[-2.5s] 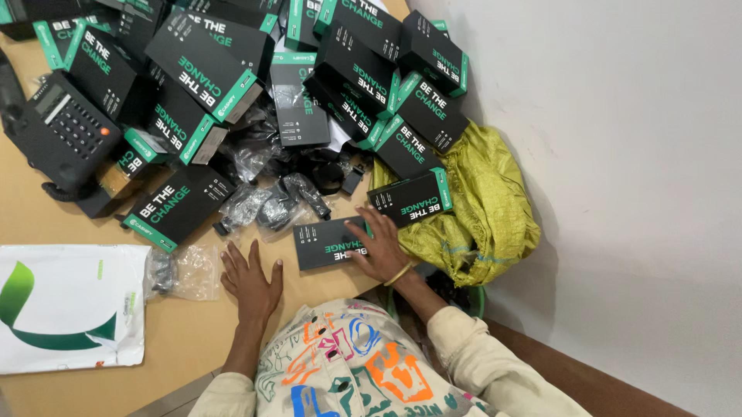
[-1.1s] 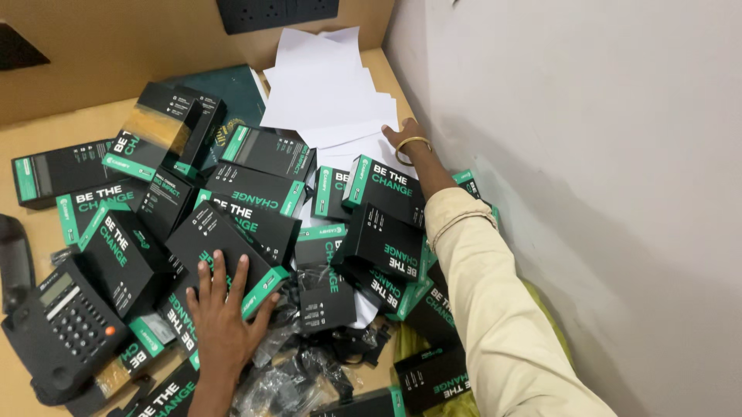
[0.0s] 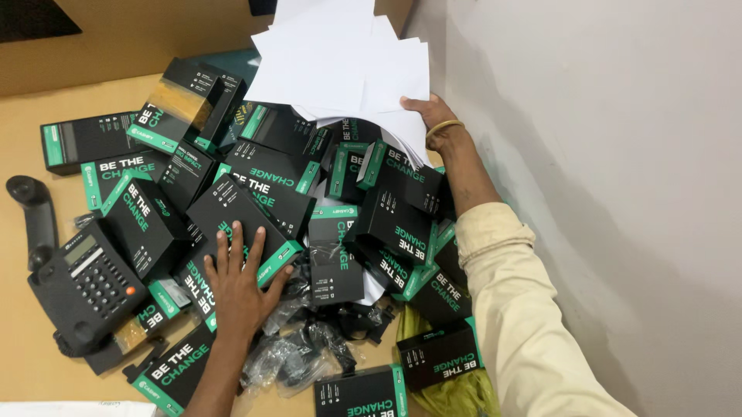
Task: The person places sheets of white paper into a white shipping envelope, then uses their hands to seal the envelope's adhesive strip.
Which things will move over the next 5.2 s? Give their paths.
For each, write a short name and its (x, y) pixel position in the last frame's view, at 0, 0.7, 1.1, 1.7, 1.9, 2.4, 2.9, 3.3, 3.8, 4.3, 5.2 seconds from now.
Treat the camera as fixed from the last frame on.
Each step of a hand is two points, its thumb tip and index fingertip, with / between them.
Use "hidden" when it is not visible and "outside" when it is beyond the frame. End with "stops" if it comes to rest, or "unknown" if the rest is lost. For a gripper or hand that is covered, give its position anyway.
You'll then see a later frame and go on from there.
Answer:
white Century paper envelope: (70, 410) (70, 410) (70, 410) (70, 410) (70, 410) (70, 410) (70, 410) (70, 410) outside outside outside
loose stack of white paper: (342, 67) (296, 360) (292, 410) (296, 411) (293, 413) outside (319, 412) stops
left hand: (290, 269)/(261, 230) outside/(244, 403) outside outside outside outside outside outside outside outside outside
right hand: (402, 100)/(397, 96) (374, 386)/(378, 366) (368, 411)/(372, 389) (315, 405)/(337, 382) (324, 394)/(355, 365) (342, 394)/(349, 385) outside/(320, 413) outside outside outside outside

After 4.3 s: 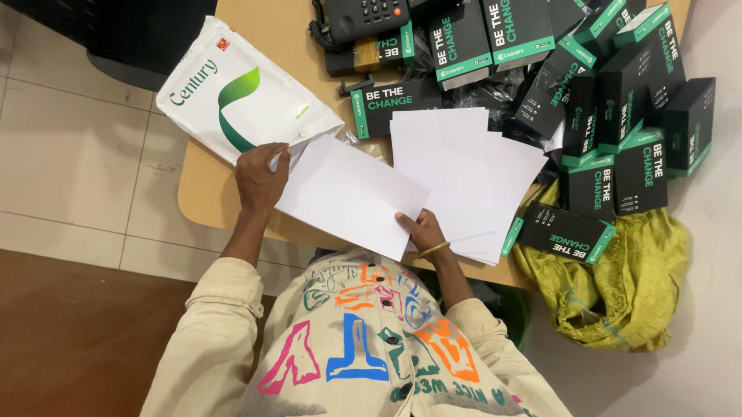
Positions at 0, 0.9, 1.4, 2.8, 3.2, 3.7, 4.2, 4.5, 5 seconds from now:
white Century paper envelope: (247, 101) (243, 98) (245, 102) (242, 104) (244, 102) (245, 103) (240, 89) (228, 90) (224, 92)
white paper sheet: (351, 195) (332, 176) (341, 189) (338, 189) (333, 188) (341, 187) (326, 174) (307, 166) (288, 166)
left hand: (287, 152)/(284, 147) (276, 149)/(276, 143) (283, 151)/(281, 143) (262, 190)/(258, 186) (263, 191)/(246, 174) (299, 173)/(293, 161) (273, 123)/(273, 113) (273, 133)/(274, 126) (272, 142)/(273, 135)
right hand: (398, 216)/(396, 217) (370, 183)/(365, 184) (392, 207)/(387, 199) (374, 219)/(375, 218) (364, 213)/(362, 214) (375, 217)/(372, 217) (367, 201)/(363, 201) (338, 181)/(336, 182) (302, 147)/(303, 150)

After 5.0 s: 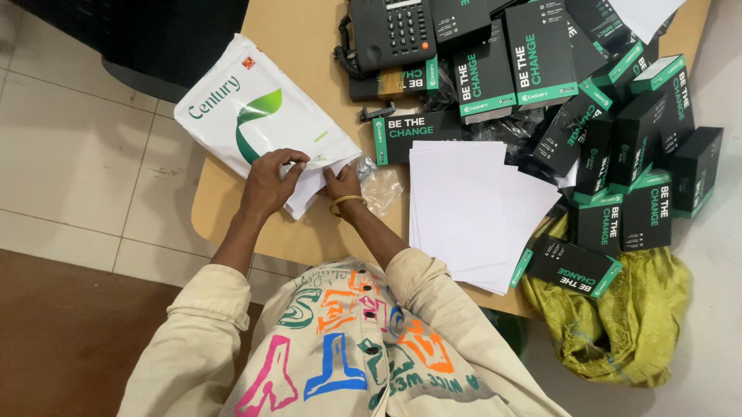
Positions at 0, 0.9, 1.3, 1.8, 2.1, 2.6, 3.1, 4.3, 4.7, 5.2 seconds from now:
white Century paper envelope: (265, 118) (269, 124) (275, 131) (283, 141) stops
loose stack of white paper: (473, 213) (473, 213) (473, 213) (468, 212) (475, 221) (479, 221) (615, 102) (495, 139) (479, 148) (487, 158)
left hand: (304, 165)/(304, 158) (306, 175)/(307, 169) (330, 178)/(327, 173) (420, 222)/(415, 202) (429, 222)/(426, 202) (431, 223)/(426, 196) (566, 54)/(552, 74) (456, 152)/(448, 127) (468, 173)/(444, 143) (466, 181)/(436, 156)
right hand: (325, 168)/(325, 170) (319, 174)/(315, 188) (336, 209)/(338, 219) (485, 242)/(518, 244) (478, 238)/(509, 234) (495, 231)/(509, 217) (690, 130)/(732, 113) (525, 195)/(542, 177) (493, 208)/(530, 188) (505, 229)/(536, 213)

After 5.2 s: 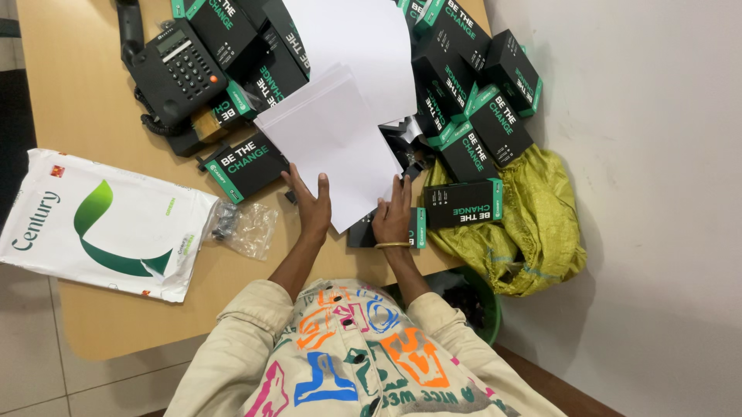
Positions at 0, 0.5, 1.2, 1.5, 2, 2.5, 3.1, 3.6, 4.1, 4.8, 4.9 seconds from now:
white Century paper envelope: (108, 226) (108, 226) (108, 226) (108, 226) (108, 226) (108, 226) (105, 230) (108, 225) (126, 221) (124, 225) (122, 226)
loose stack of white paper: (333, 146) (382, 155) (373, 144) (371, 147) (395, 168) stops
white paper sheet: hidden hidden (440, 177) (431, 171) (364, 189) (324, 211) (287, 254) (272, 256) (269, 251) stops
left hand: (323, 176)/(290, 166) (359, 191)/(365, 182) (368, 200)/(358, 183) (359, 189)/(359, 180) (304, 201)/(310, 201) (241, 239)/(234, 234) (178, 253)/(176, 252) (174, 247)/(170, 244) (205, 289)/(166, 261) (226, 292)/(185, 273) (225, 286)/(189, 266)
right hand: (381, 199)/(396, 173) (471, 189)/(473, 180) (524, 163)/(525, 155) (510, 156)/(514, 149) (405, 211)/(409, 204) (376, 228)/(371, 223) (342, 250)/(336, 246) (327, 255)/(322, 248) (315, 252)/(311, 245) (304, 263)/(302, 268) (302, 263)/(300, 271)

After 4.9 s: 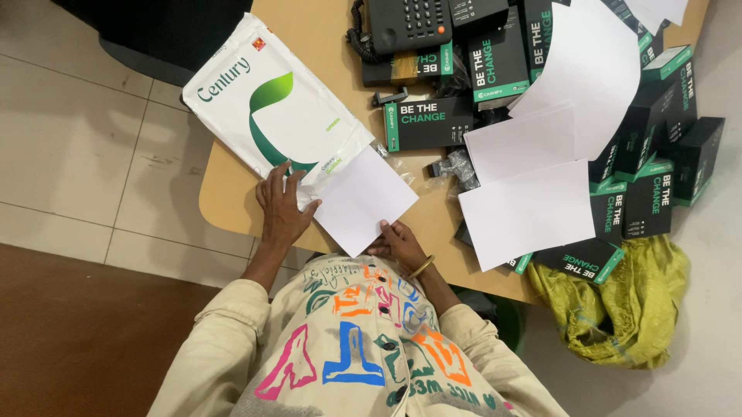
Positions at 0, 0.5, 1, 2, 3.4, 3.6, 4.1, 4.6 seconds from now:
white Century paper envelope: (277, 108) (275, 104) (271, 105) (270, 108) (262, 113) stops
white paper sheet: (357, 197) (350, 188) (336, 178) (308, 188) hidden hidden hidden hidden
left hand: (318, 205)/(302, 172) (308, 182)/(309, 175) (300, 185)/(302, 179) (301, 185)/(302, 178) (463, 221)/(463, 211) (466, 225)/(465, 217) (474, 230)/(473, 214) (474, 229)/(473, 211)
right hand: (385, 222)/(377, 228) (368, 206)/(365, 220) (339, 177)/(333, 184) (325, 169)/(316, 163) (496, 260)/(503, 264) (499, 260)/(512, 265) (485, 272)/(526, 267) (505, 274)/(529, 269)

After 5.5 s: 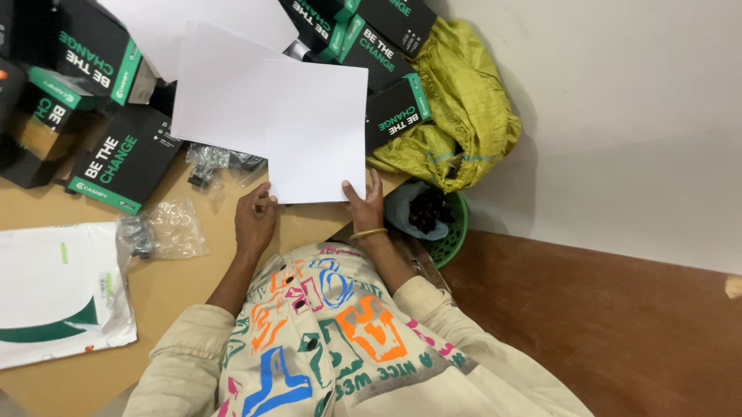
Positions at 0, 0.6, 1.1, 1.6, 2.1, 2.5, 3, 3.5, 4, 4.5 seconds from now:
white Century paper envelope: (41, 295) (41, 295) (41, 295) outside outside outside outside outside outside (6, 264)
loose stack of white paper: (276, 114) (221, 147) stops
white paper sheet: (317, 133) (268, 148) (199, 180) (189, 228) (178, 260) (160, 260) (159, 259) (150, 269) (135, 264) (127, 263)
left hand: (275, 199)/(268, 185) (265, 200)/(264, 187) (157, 211)/(161, 199) (98, 298)/(45, 303) (31, 305)/(28, 307) outside (25, 306)/(23, 305) (64, 312)/(30, 311) (105, 293)/(55, 289) (86, 292)/(81, 293)
right hand: (344, 183)/(368, 168) (317, 194)/(315, 181) (273, 193)/(274, 187) (249, 206)/(250, 202) (228, 225)/(227, 221) (206, 223)/(206, 220) (199, 225)/(197, 217) (195, 263)/(203, 260) (150, 264)/(155, 265) (131, 262)/(143, 259)

